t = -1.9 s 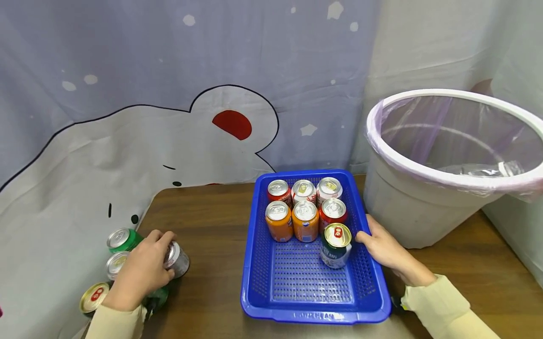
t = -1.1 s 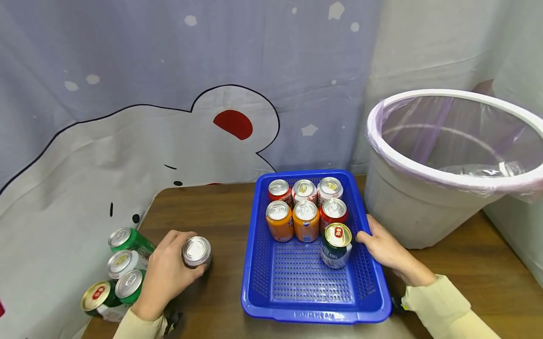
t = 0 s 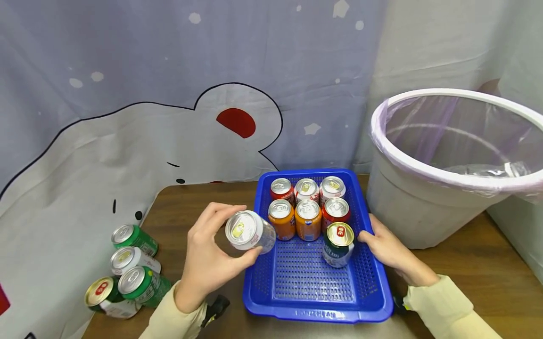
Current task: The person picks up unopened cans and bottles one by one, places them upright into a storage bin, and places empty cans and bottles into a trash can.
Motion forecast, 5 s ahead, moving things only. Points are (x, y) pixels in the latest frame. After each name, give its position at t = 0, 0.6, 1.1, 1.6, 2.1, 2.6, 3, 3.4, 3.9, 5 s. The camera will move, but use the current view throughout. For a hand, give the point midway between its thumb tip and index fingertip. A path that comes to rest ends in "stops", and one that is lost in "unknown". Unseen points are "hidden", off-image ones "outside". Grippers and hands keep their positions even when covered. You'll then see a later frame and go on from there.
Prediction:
silver-white soda can: (251, 233) (301, 242) (311, 249) (313, 248) (314, 249) (313, 249) (314, 249) (310, 246) stops
left hand: (255, 228) (304, 238) (311, 243) (310, 241) (312, 240) (313, 239) (313, 240) (311, 240) (263, 231) (168, 264)

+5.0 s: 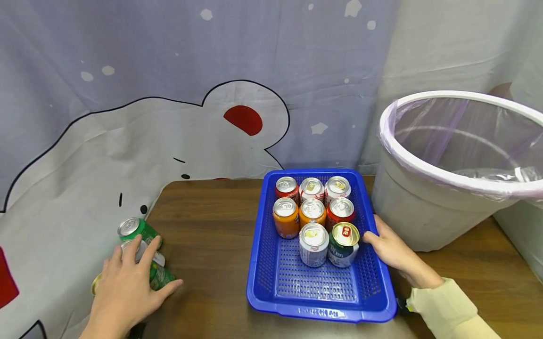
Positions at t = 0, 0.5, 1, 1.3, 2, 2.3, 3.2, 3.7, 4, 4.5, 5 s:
green soda can: (161, 277) (161, 277) (154, 280) (156, 280) (168, 276) (174, 271) (191, 257) (202, 246) (211, 238) (248, 230) (276, 234)
left hand: (173, 258) (156, 275) (152, 273) (154, 274) (168, 266) (175, 263) (189, 251) (200, 240) (210, 232) (245, 225) (274, 230)

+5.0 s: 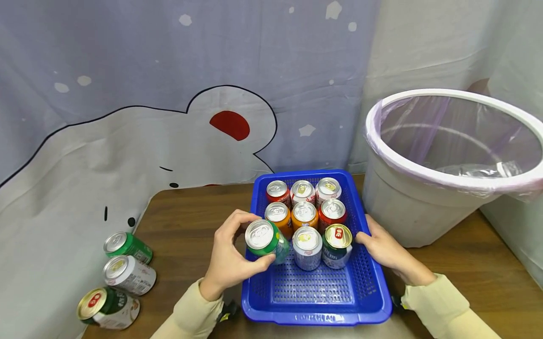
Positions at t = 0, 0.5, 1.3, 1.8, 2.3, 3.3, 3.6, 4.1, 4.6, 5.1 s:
green soda can: (268, 242) (274, 245) (276, 248) stops
left hand: (267, 236) (277, 240) (278, 243) (278, 241) (280, 240) (253, 224) (220, 226) (170, 238) (147, 255) (134, 254)

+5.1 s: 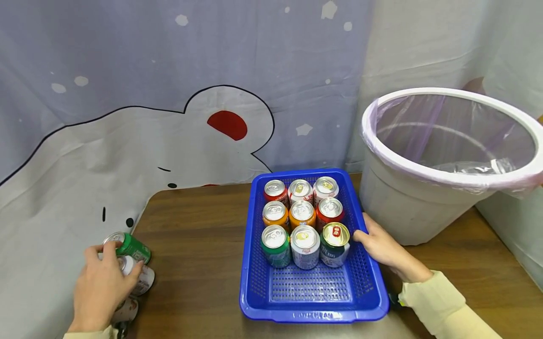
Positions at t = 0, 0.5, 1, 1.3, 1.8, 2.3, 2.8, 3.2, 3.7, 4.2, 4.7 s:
white can with red lettering: (133, 274) (134, 274) (134, 274) (135, 275) (141, 273) (159, 268) (193, 264) (241, 270) (307, 277) (340, 279) (349, 279)
left hand: (131, 254) (128, 258) (132, 265) (135, 266) (145, 270) (161, 264) (196, 261) (245, 269) (308, 276) (341, 280) (350, 276)

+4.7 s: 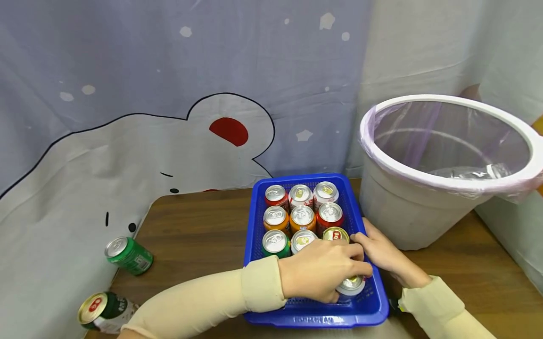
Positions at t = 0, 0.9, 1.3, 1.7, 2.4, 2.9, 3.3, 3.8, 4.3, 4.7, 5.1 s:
dark green and white can with gold lid: (107, 312) (107, 312) (107, 312) (107, 312) (107, 312) (107, 312) (107, 312) (123, 299) (127, 301) (133, 297) (162, 271)
left hand: (350, 280) (351, 274) (339, 280) (290, 259) (169, 265) (132, 282) (121, 290) (114, 297) (118, 300) (128, 299) (142, 286)

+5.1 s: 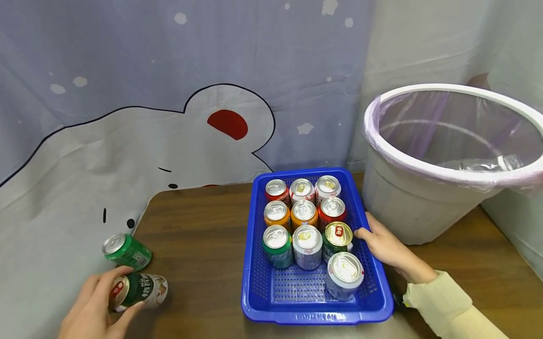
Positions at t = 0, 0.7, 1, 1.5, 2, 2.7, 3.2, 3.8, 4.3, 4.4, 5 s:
dark green and white can with gold lid: (138, 292) (208, 271) (238, 270) (287, 278) (310, 280) (315, 281) (315, 282) (315, 282) (312, 279) stops
left hand: (140, 285) (207, 269) (237, 268) (290, 276) (315, 281) (317, 279) (314, 277) (316, 267) (313, 274) (313, 275) (279, 241)

